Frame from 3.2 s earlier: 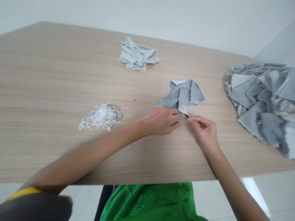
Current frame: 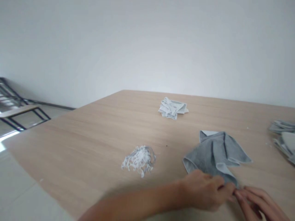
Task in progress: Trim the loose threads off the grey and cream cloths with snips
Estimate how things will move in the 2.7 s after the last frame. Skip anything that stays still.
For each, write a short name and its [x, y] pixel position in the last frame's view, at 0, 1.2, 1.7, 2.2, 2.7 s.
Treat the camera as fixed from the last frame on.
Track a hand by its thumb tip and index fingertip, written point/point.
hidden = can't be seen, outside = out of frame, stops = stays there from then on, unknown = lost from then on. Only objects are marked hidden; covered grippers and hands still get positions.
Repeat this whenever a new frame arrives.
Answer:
purple thread snips: hidden [218, 164] [124, 124] [127, 131] [126, 131]
grey and cream cloth: [216, 157] [219, 145] stops
left hand: [234, 194]/[224, 183] [216, 168]/[218, 162] [130, 124]/[129, 118] [129, 130]/[130, 125] [129, 130]/[130, 125]

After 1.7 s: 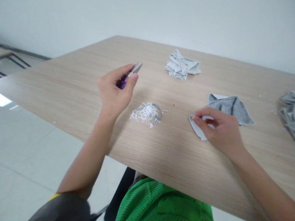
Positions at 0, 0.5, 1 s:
purple thread snips: [129, 76] [132, 87] [131, 87]
left hand: [138, 76]/[135, 68] [135, 86]/[135, 81] [134, 86]/[135, 82]
right hand: [192, 116]/[192, 120] [145, 104]/[144, 101] [186, 98]/[181, 95]

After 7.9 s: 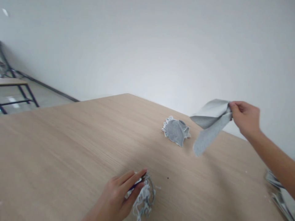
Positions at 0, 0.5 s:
grey and cream cloth: [212, 121] [171, 135]
right hand: [230, 103]/[228, 105] [183, 127]/[185, 126]

